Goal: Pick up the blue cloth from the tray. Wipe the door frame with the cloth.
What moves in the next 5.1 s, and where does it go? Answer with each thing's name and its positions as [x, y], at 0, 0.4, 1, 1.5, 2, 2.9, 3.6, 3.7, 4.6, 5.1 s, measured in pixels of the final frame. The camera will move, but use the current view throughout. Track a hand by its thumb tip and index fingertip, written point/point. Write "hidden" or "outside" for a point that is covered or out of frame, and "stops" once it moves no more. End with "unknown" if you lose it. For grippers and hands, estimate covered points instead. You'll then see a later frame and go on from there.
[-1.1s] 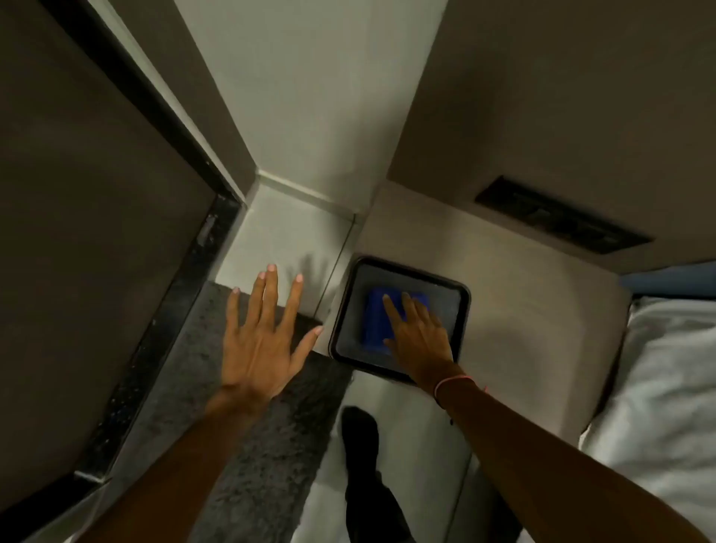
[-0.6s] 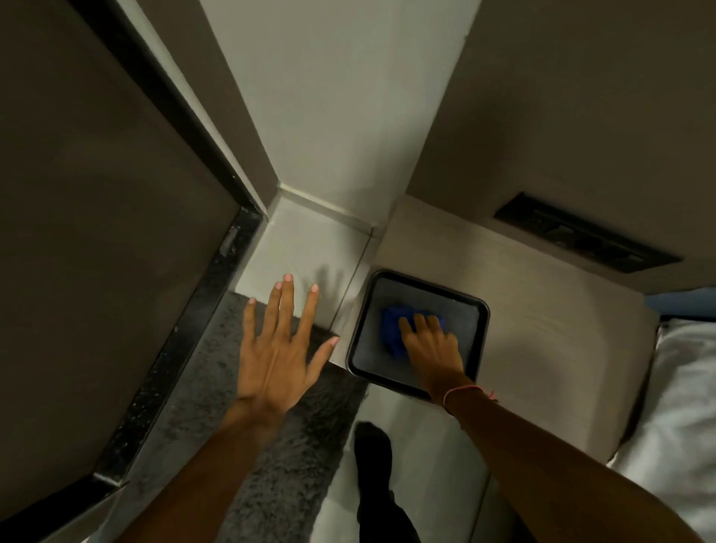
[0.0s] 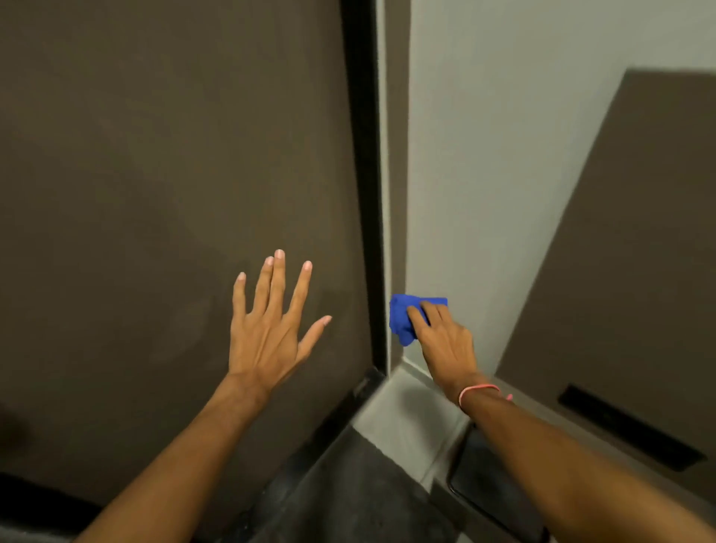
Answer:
blue folded cloth: [416, 318] [41, 33] hidden hidden hidden hidden hidden hidden hidden hidden
right hand: [430, 332]/[411, 304] [146, 126]/[50, 32] unknown

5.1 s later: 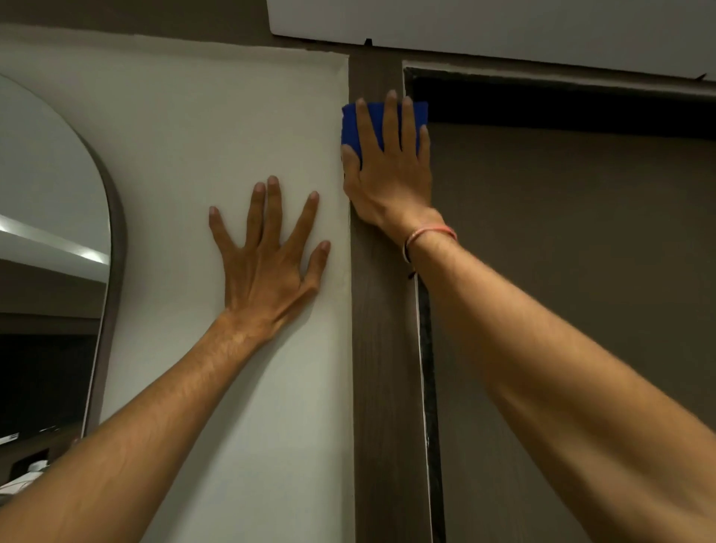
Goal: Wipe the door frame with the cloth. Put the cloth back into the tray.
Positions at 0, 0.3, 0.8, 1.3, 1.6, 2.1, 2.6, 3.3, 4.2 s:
blue folded cloth: [384, 135] [385, 214] [391, 374] [399, 533] [391, 342] outside outside outside hidden
left hand: [322, 245]/[306, 194] [323, 247]/[306, 192] [325, 358]/[306, 298] [320, 460]/[303, 397] [323, 452]/[309, 391] outside/[293, 490] outside outside unknown
right hand: [348, 149]/[370, 101] [347, 215]/[368, 161] [349, 396]/[369, 335] [349, 542]/[371, 473] [353, 360]/[378, 314] outside outside/[447, 540] outside unknown

